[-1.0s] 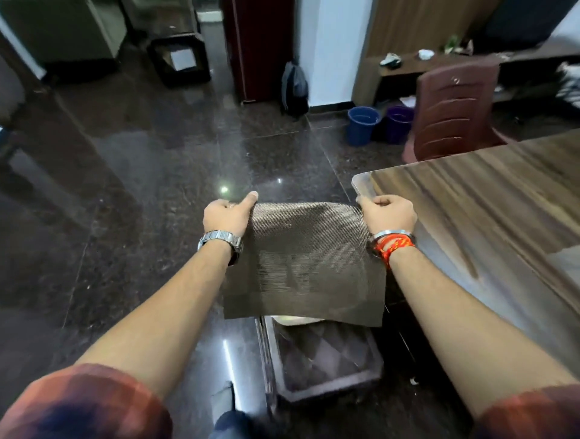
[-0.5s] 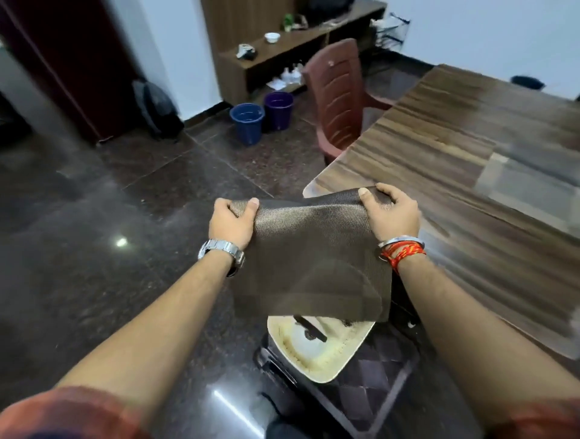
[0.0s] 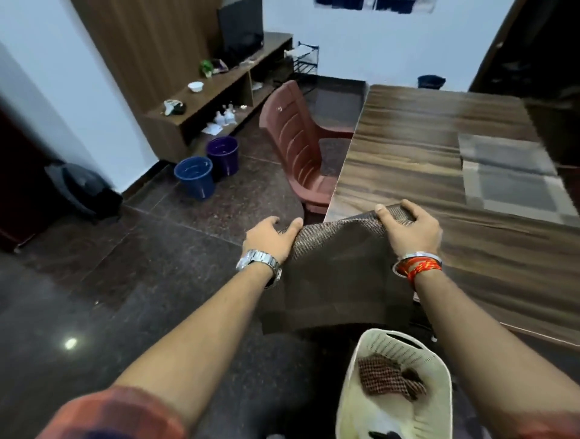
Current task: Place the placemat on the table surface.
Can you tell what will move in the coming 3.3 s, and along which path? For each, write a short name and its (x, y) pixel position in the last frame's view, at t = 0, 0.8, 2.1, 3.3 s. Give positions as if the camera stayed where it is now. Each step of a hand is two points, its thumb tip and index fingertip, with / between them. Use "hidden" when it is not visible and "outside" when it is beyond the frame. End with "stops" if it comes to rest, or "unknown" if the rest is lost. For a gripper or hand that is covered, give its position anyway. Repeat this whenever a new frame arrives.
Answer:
grey-brown woven placemat: (340, 249) (344, 158) (386, 156) (385, 154)
left hand: (301, 217)/(276, 218) (322, 140)/(315, 131) (381, 158)/(381, 150) (379, 156)/(378, 148)
right hand: (380, 203)/(401, 201) (379, 138)/(403, 138) (382, 158)/(396, 153) (379, 155)/(394, 150)

